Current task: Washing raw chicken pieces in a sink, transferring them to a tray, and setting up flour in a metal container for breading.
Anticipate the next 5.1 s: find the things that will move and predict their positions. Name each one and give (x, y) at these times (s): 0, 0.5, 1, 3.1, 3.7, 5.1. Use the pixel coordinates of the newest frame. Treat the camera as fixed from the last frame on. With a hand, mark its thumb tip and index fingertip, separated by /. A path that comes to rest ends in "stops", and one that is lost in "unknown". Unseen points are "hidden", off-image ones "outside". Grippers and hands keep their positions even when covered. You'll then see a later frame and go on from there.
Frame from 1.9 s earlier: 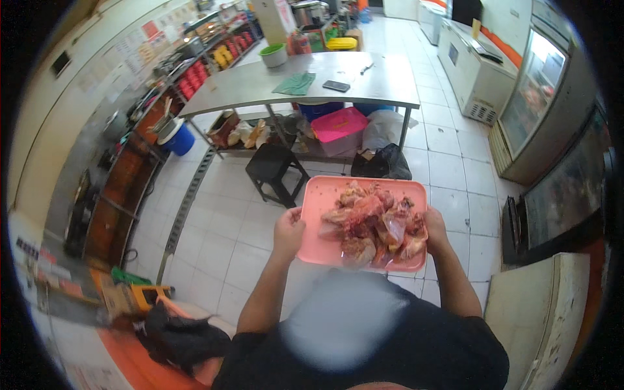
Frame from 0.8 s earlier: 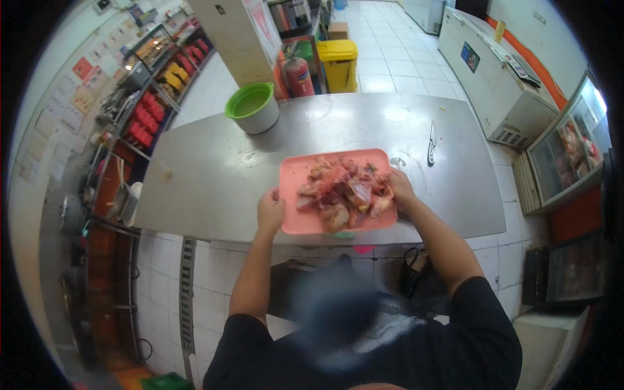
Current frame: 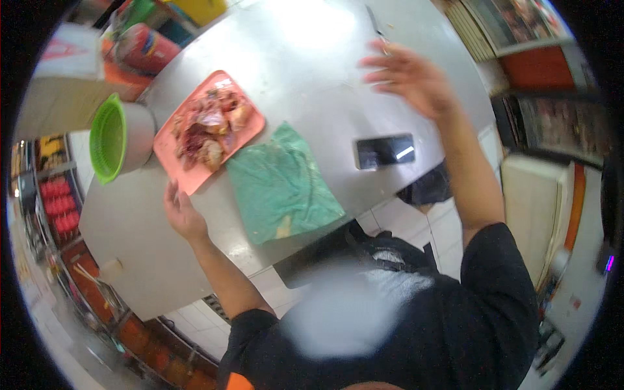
green cloth: (281, 187) (266, 186) (248, 144) (286, 71) stops
left hand: (184, 191)/(173, 183) (278, 178)/(265, 173) (275, 129)/(254, 124) (375, 335)/(374, 335) (414, 329)/(416, 326) (410, 376)/(411, 372)
right hand: (407, 53)/(375, 48) (515, 245)/(514, 239) (478, 276)/(472, 273) (463, 165)/(464, 146) (339, 261)/(334, 254) (289, 367)/(282, 364)

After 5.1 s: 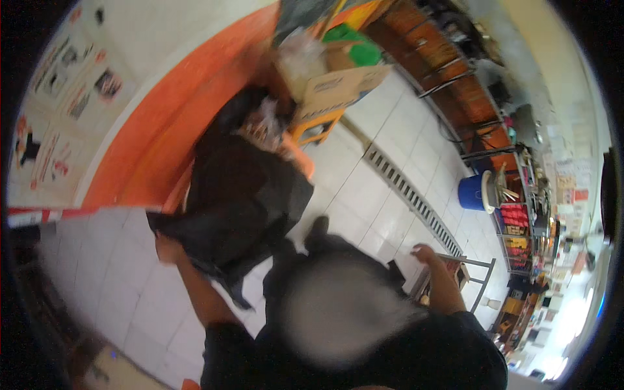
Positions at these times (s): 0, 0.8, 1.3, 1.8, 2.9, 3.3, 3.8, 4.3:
black plastic bag: (237, 210) (232, 208) (183, 314) (197, 338) (246, 173) (299, 144) stops
rectangular metal pan: hidden (263, 150) (231, 191) (250, 200) (428, 274) (430, 321) (443, 348) (461, 337)
left hand: (160, 231)/(163, 237) (208, 244)/(206, 245) (185, 373)/(182, 371) (199, 384)/(199, 383) (303, 175)/(298, 165) (335, 180)/(334, 165) (340, 199)/(330, 191) (411, 206)/(408, 203)
right hand: (411, 254)/(414, 250) (387, 208)/(388, 202) (287, 166)/(288, 153) (313, 186)/(306, 181) (406, 335)/(408, 336) (381, 355)/(384, 355) (409, 371)/(410, 371) (413, 375)/(414, 371)

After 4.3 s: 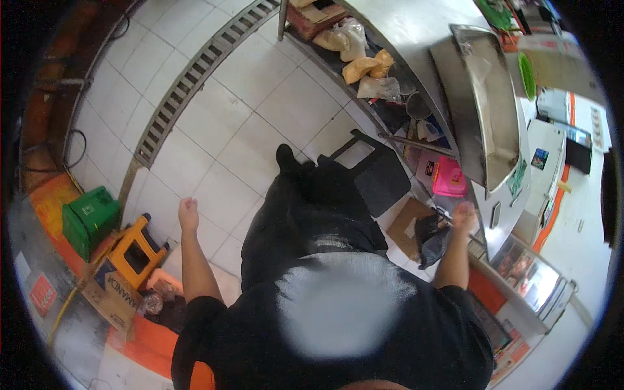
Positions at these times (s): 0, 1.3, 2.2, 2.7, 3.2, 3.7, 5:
clear plastic bag of flour: hidden (366, 46) (361, 122) (504, 230) (519, 225) (515, 198) (516, 191)
left hand: (193, 200)/(192, 200) (297, 279)/(299, 285) (375, 126)/(375, 103) (528, 211)/(519, 202) (531, 210)/(524, 211) (522, 196)/(522, 190) (521, 185)/(519, 180)
right hand: (484, 205)/(480, 199) (368, 40)/(375, 37) (361, 129)/(372, 122) (515, 221)/(513, 220) (521, 231)/(522, 231) (519, 194)/(519, 192) (519, 187)/(519, 184)

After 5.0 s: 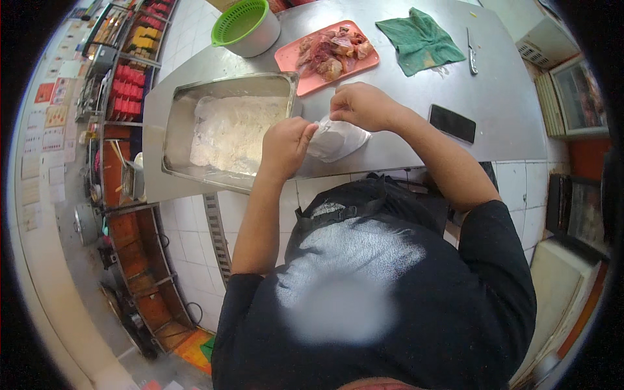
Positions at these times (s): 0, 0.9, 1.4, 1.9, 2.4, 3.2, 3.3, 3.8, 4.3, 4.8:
clear plastic bag of flour: (336, 138) (347, 131) (334, 128) (343, 128) (339, 132) (358, 123) (359, 119) (356, 118) (357, 110) (357, 111)
kitchen knife: (471, 52) (478, 55) (439, 86) (381, 118) (370, 117) (362, 92) (364, 86) (350, 81) (359, 83) (363, 83)
left hand: (316, 133)/(308, 133) (323, 130)/(315, 143) (307, 122)/(311, 137) (324, 123)/(323, 137) (327, 128)/(319, 142) (337, 123)/(328, 135) (342, 120)/(332, 130) (332, 110)/(325, 121) (331, 108)/(323, 118) (329, 103)/(323, 99)
right hand: (341, 122)/(342, 117) (477, 65)/(481, 65) (453, 105)/(449, 85) (421, 142)/(399, 125) (413, 135)/(392, 126) (401, 118)/(381, 103) (397, 108)/(378, 95) (384, 105)/(375, 93) (397, 102)/(388, 91) (398, 99)/(384, 89)

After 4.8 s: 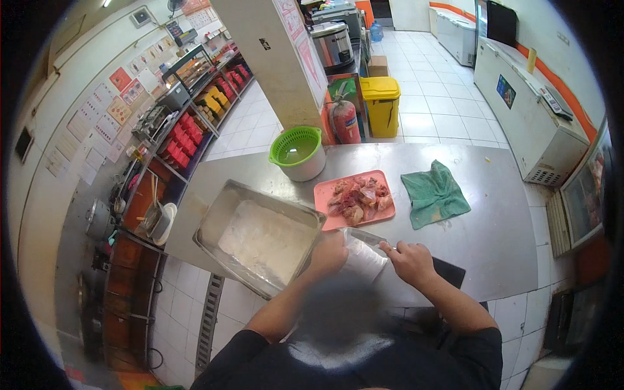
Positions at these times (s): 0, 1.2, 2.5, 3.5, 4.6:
clear plastic bag of flour: (363, 257) (346, 265) (344, 263) (361, 241) (275, 229)
kitchen knife: (371, 239) (427, 218) stops
left hand: (342, 247)/(339, 242) (330, 254)/(330, 252) (318, 248)/(315, 252) (340, 221)/(328, 218) (256, 238)/(256, 233)
right hand: (395, 254)/(386, 245) (353, 247)/(348, 231) (373, 252)/(371, 255) (380, 232)/(366, 240) (283, 237)/(293, 198)

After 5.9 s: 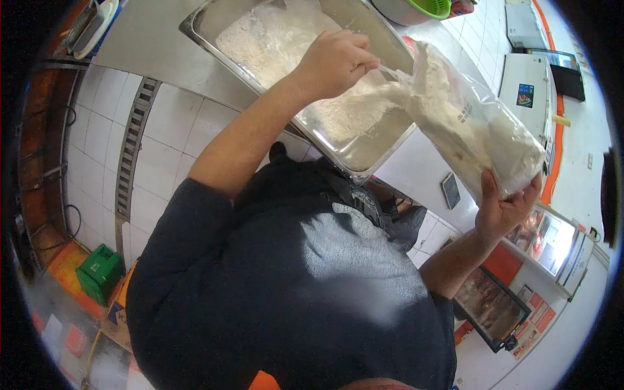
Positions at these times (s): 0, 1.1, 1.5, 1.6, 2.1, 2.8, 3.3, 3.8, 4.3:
clear plastic bag of flour: (466, 119) (448, 120) (449, 119) (451, 120) (448, 110) (435, 105) (431, 99) (430, 94) (439, 87)
left hand: (375, 67)/(370, 66) (399, 51)/(397, 57) (391, 50)/(393, 53) (390, 52)/(392, 55) (374, 59)/(379, 61) (359, 49)/(364, 55) (352, 53)/(355, 56) (351, 56)/(351, 60) (351, 61)/(351, 60)
right hand: (494, 172)/(533, 165) (469, 158)/(502, 139) (484, 148)/(505, 140) (491, 147)/(508, 141) (514, 144)/(517, 139) (525, 141)/(514, 135) (519, 121)/(507, 127) (506, 115)/(504, 117) (516, 116)/(511, 110)

